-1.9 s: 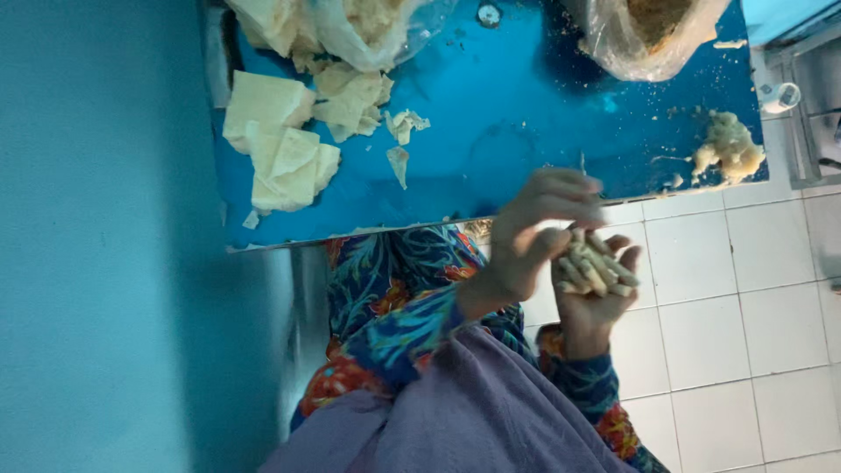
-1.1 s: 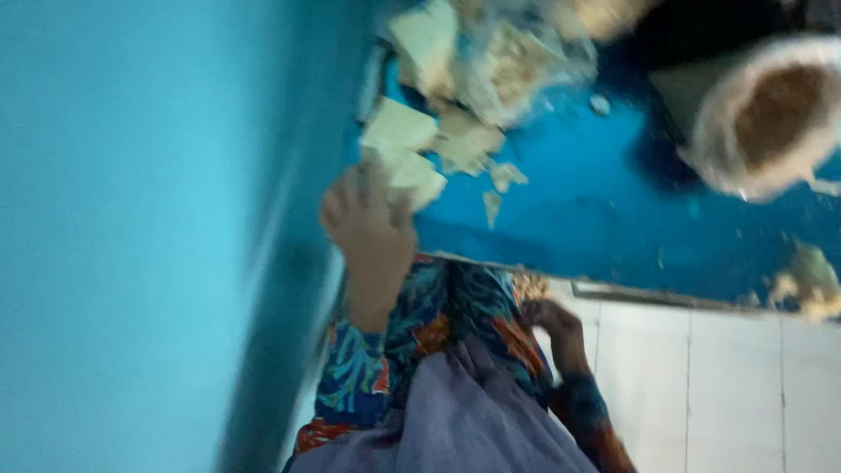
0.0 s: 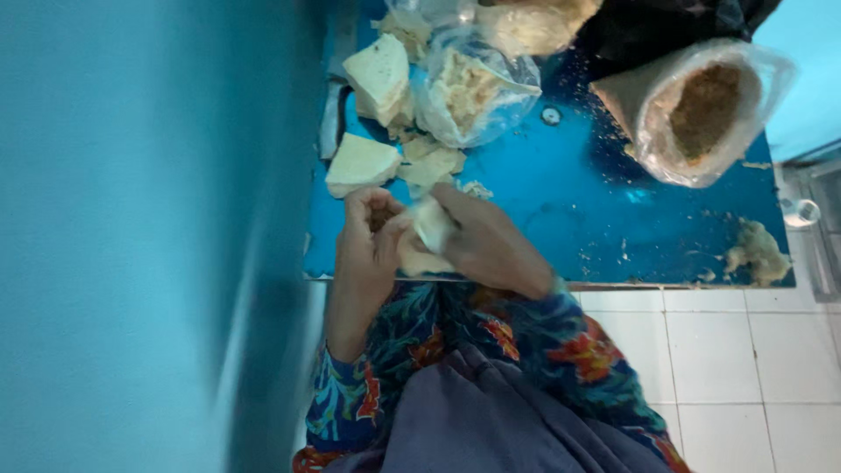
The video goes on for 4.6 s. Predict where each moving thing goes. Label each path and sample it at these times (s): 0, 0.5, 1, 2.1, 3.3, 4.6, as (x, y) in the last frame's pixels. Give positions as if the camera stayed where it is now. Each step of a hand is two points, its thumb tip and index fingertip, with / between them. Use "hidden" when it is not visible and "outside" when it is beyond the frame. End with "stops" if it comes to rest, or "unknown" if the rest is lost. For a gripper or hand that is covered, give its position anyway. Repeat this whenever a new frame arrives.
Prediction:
wedge-shaped stack of pastry wrappers: (428, 234) (526, 226) (521, 182) (511, 184) (529, 184) (617, 195)
thick stack of pastry wrappers: (378, 76) (378, 76) (391, 63) (380, 187) (439, 129) (425, 138)
clear plastic bag of wrapper scraps: (473, 89) (473, 89) (473, 89) (441, 76) (390, 67) (390, 67)
left hand: (401, 213)/(393, 201) (436, 181)/(420, 156) (405, 64)/(340, 24) (394, 193)/(348, 165) (435, 123)/(408, 91) (474, 187)/(473, 156)
right hand: (423, 241)/(437, 216) (556, 211)/(559, 181) (537, 173)/(520, 149) (447, 117)/(438, 88) (524, 206)/(541, 154) (646, 210)/(645, 175)

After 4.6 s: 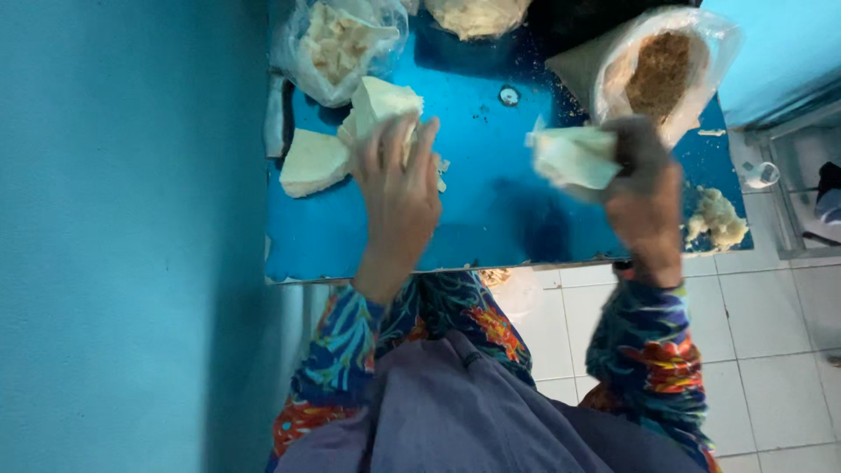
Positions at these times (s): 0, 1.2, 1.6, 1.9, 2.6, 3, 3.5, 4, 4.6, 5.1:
wedge-shaped stack of pastry wrappers: (576, 156) (385, 208) (385, 208) (385, 208) (408, 213) (382, 209) stops
thin pastry wrapper for a mini roll: hidden (487, 218) (476, 210) (490, 211) (540, 201) (496, 211) (500, 219) (486, 223) (484, 221) (489, 226)
left hand: (438, 162)/(433, 130) (468, 210)/(470, 206) (469, 192)/(478, 180) (480, 218)/(473, 187) (411, 193)/(407, 186) (483, 244)/(483, 226) (472, 244)/(476, 234) (463, 248)/(466, 240) (460, 252)/(465, 241) (455, 235)/(458, 234)
right hand: (606, 170)/(602, 135) (496, 229)/(489, 222) (494, 226)/(495, 212) (510, 214)/(502, 209) (560, 193)/(542, 184) (517, 225)/(507, 213) (687, 293)/(678, 253) (525, 229)/(488, 203) (538, 250)/(494, 223) (620, 83)/(642, 48)

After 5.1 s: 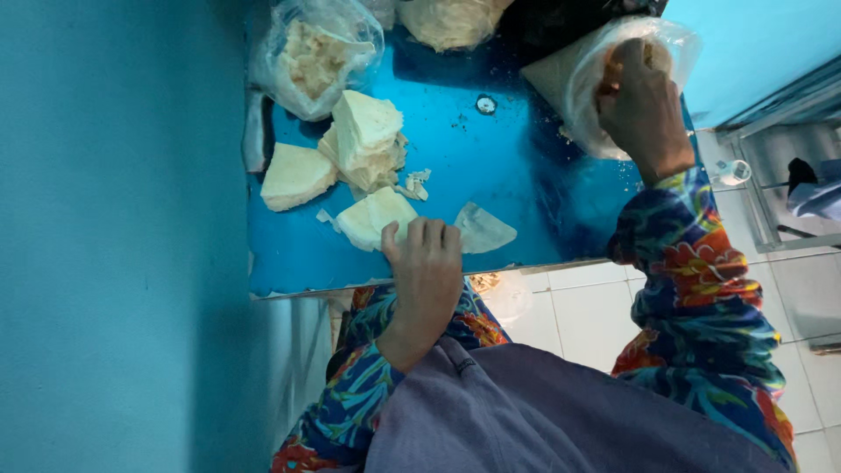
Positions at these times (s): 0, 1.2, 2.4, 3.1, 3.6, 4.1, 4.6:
thin pastry wrapper for a mini roll: (482, 230) (476, 229) (470, 218) (467, 222) (468, 215) stops
left hand: (449, 241)/(451, 240) (450, 249)/(456, 240) (461, 239)/(465, 234) (464, 231)/(463, 226) (457, 228)/(458, 225) (453, 225)/(452, 230) (452, 247)/(445, 237)
right hand: (599, 85)/(619, 51) (515, 229)/(517, 189) (488, 254)/(472, 194) (479, 234)/(460, 159) (487, 229)/(470, 177) (484, 226)/(470, 176) (494, 225)/(470, 179)

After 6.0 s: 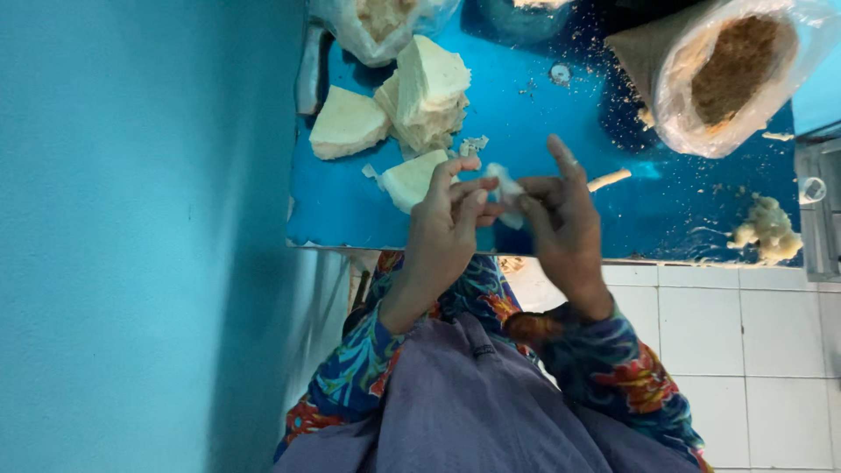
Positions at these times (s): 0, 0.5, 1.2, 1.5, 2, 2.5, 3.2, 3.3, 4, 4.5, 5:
thin pastry wrapper for a mini roll: (506, 196) (537, 209) (524, 217) stops
left hand: (481, 191)/(480, 165) (503, 227)/(512, 224) (493, 243)/(501, 237) (489, 247)/(498, 240) (489, 245)/(499, 239) (487, 241)/(493, 232) (492, 235)/(482, 223) (494, 231)/(481, 226) (482, 241)/(497, 227) (480, 239)/(495, 225) (492, 245)/(504, 223)
right hand: (525, 200)/(553, 138) (596, 241)/(575, 216) (570, 230)/(539, 207) (554, 219)/(528, 189) (536, 210)/(517, 189) (562, 248)/(517, 222) (700, 68)/(756, 29) (701, 78)/(755, 29) (596, 167)/(608, 133) (558, 227)/(545, 206) (555, 227)/(560, 175)

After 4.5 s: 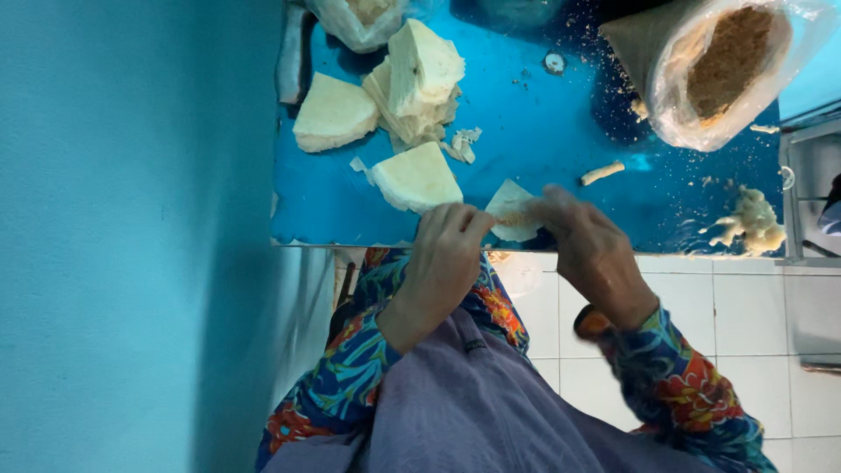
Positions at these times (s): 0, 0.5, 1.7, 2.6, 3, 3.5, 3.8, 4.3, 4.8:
thin pastry wrapper for a mini roll: (514, 213) (518, 213) (516, 198) (512, 202) (512, 204) (510, 193) (511, 197) (604, 192) (604, 192)
left hand: (476, 235)/(491, 221) (488, 241)/(500, 219) (500, 219)/(502, 207) (496, 216)/(501, 200) (490, 224)/(491, 220) (521, 214)/(507, 160) (427, 195)/(428, 158) (412, 174)/(406, 174) (423, 201)/(424, 189)
right hand: (553, 223)/(542, 202) (551, 222)/(558, 170) (530, 212)/(523, 165) (531, 211)/(519, 157) (536, 223)/(527, 178) (544, 219)/(524, 170) (522, 203)/(523, 160) (470, 213)/(477, 169) (463, 160)/(471, 122)

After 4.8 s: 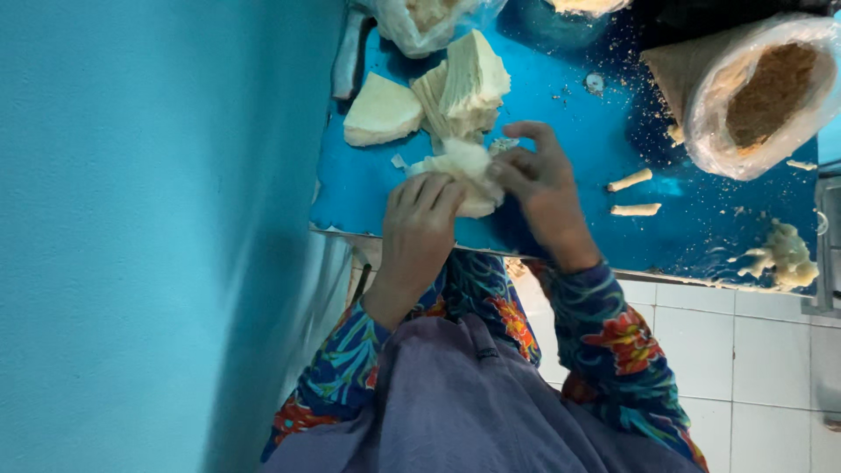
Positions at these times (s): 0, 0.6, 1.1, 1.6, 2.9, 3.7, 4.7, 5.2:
thin pastry wrapper for a mini roll: (470, 166) (550, 229) (541, 239) (538, 244) (543, 242) (540, 238) stops
left hand: (457, 203)/(460, 192) (526, 260)/(530, 240) (510, 261)/(520, 250) (508, 267)/(515, 256) (509, 259)/(518, 256) (508, 256)/(511, 254) (510, 260)/(509, 257) (514, 263)/(521, 246)
right hand: (499, 168)/(510, 133) (639, 254)/(615, 219) (557, 249)/(543, 205) (759, 324)/(742, 276) (747, 163)/(742, 142) (762, 101)/(833, 37) (574, 248)/(586, 204) (570, 248)/(574, 203)

